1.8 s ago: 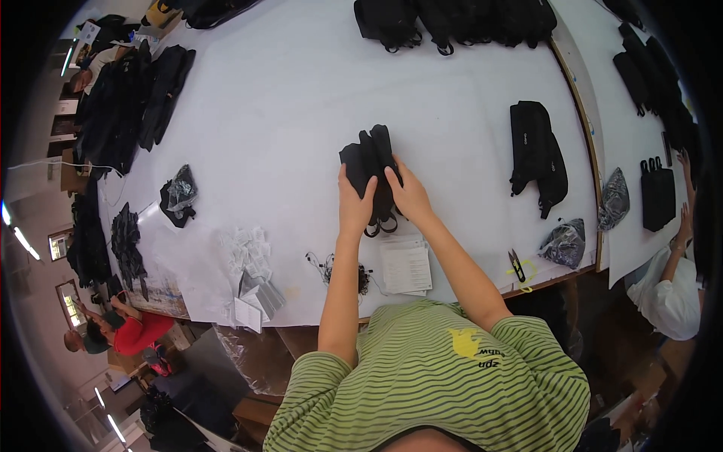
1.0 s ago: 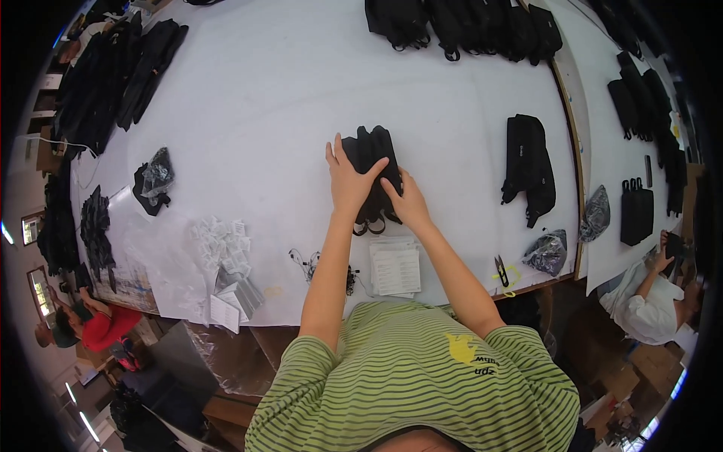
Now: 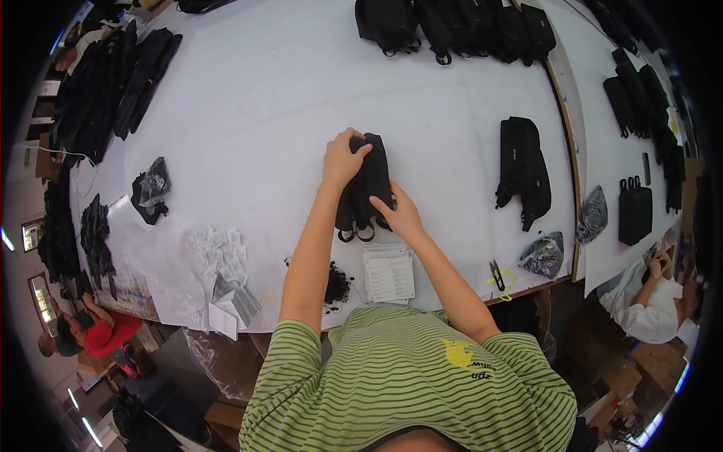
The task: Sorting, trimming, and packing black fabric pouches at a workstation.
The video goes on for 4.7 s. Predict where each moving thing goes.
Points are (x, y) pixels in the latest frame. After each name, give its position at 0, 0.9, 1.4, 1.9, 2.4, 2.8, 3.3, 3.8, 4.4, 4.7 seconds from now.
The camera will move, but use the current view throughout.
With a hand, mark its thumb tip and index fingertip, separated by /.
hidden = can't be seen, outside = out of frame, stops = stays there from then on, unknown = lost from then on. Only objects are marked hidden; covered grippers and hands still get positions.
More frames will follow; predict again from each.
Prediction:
bunch of black fabric pouches: (363, 183) (359, 181) (358, 175) (362, 172) (361, 173) (363, 169) (364, 168) (360, 174) stops
black fabric pouch: (519, 154) (519, 154) (519, 154) (520, 154) (409, 162) (390, 168) (396, 170) (394, 171) stops
black fabric pouch: (506, 171) (506, 171) (506, 171) (506, 171) (506, 171) (506, 171) (517, 156) (484, 154) (409, 169) (408, 170)
left hand: (370, 147)/(361, 139) (341, 175)/(330, 169) (366, 174)/(335, 168) (384, 180)/(339, 162) (381, 180)/(322, 157) (398, 178)/(341, 150) stops
right hand: (372, 198)/(383, 181) (382, 190)/(388, 168) (377, 187)/(380, 163) (510, 170)/(531, 152) (429, 167)/(428, 150) (395, 178)/(395, 159) (514, 173)/(539, 160) (477, 169)/(486, 159) (411, 164)/(415, 148) (406, 170)/(419, 149)

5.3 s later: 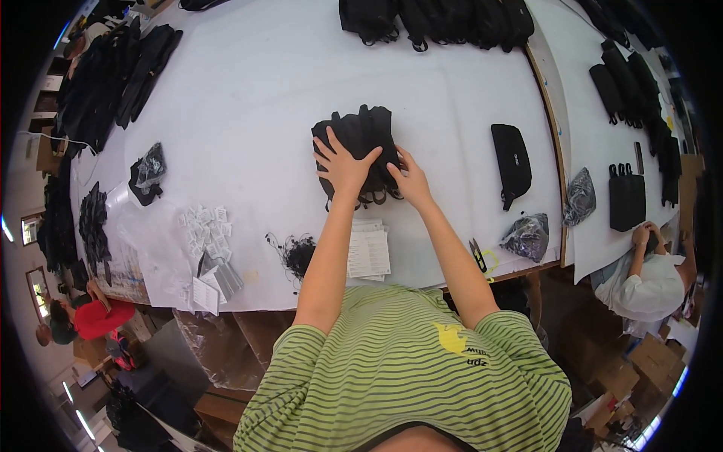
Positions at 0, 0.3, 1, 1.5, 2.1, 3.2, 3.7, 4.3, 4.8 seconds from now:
bunch of black fabric pouches: (338, 153) (338, 152) (339, 151) (315, 159) (308, 155) (306, 152) (307, 158) stops
black fabric pouch: (366, 147) (366, 147) (366, 147) (337, 152) (325, 146) (327, 140) (329, 145) (329, 142) (335, 139)
black fabric pouch: (384, 147) (383, 147) (382, 146) (341, 145) (331, 128) (345, 114) (344, 111) (337, 106) (350, 99)
black fabric pouch: (512, 162) (512, 162) (399, 145) (360, 144) (348, 136) (363, 134) (365, 135) (352, 128) (360, 120)
black fabric pouch: (368, 15) (368, 15) (368, 15) (368, 15) (368, 15) (368, 15) outside (377, 139) (375, 140)
right hand: (389, 164)/(398, 145) (475, 153)/(494, 134) (400, 156)/(408, 134) (362, 158)/(369, 137) (348, 173)/(349, 149) (411, 72)/(402, 69) (357, 28)/(357, 2) (381, 179)/(392, 154) (382, 169)/(382, 151)

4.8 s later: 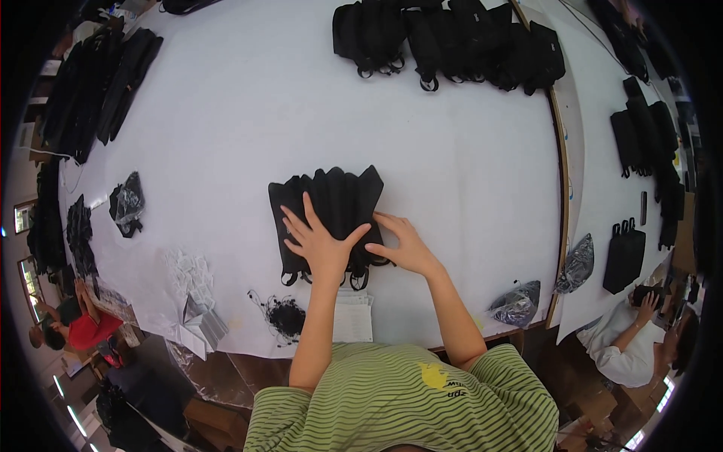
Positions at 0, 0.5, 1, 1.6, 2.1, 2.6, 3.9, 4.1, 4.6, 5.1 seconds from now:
black fabric pouch: (322, 212) (326, 214) (326, 213) (329, 213) (334, 216) (339, 218) (332, 218) stops
black fabric pouch: (337, 212) (340, 213) (341, 216) (344, 213) (349, 218) (355, 222) (347, 220) (349, 220) (344, 223) (345, 226)
black fabric pouch: (350, 215) (353, 216) (354, 219) (356, 217) (364, 219) (372, 221) (362, 220) (364, 219) (362, 223) (361, 227)
black fabric pouch: (368, 212) (373, 213) (371, 218) (369, 213) (381, 215) (393, 216) (380, 216) (380, 216) (380, 219) (380, 223)
black fabric pouch: (423, 45) (436, 56) (392, 211) (399, 212) (399, 212) (399, 212) (401, 212) (398, 210) (397, 215) (398, 218)
pair of black fabric pouches: (383, 35) (383, 35) (383, 35) (383, 35) (412, 46) (438, 208) (430, 214) (427, 214) (423, 219) (420, 212)
right hand: (374, 239)/(376, 214) (444, 62)/(460, 39) (406, 235)/(402, 208) (404, 89)/(404, 70) (415, 84)/(423, 70) (436, 227)/(443, 221) (433, 218)/(446, 195) (432, 213)/(439, 197) (407, 221)/(434, 194) (436, 206)/(436, 192)

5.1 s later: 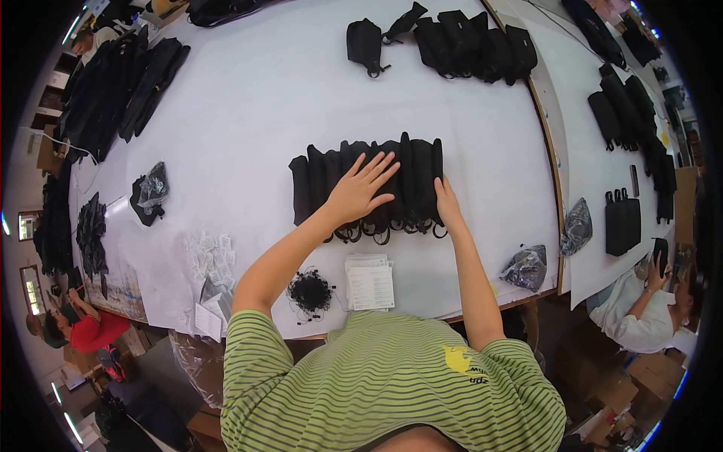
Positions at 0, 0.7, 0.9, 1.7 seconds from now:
left hand: (399, 198)/(405, 164) (356, 164)/(337, 138) (356, 182)/(338, 157) (306, 183)/(287, 171)

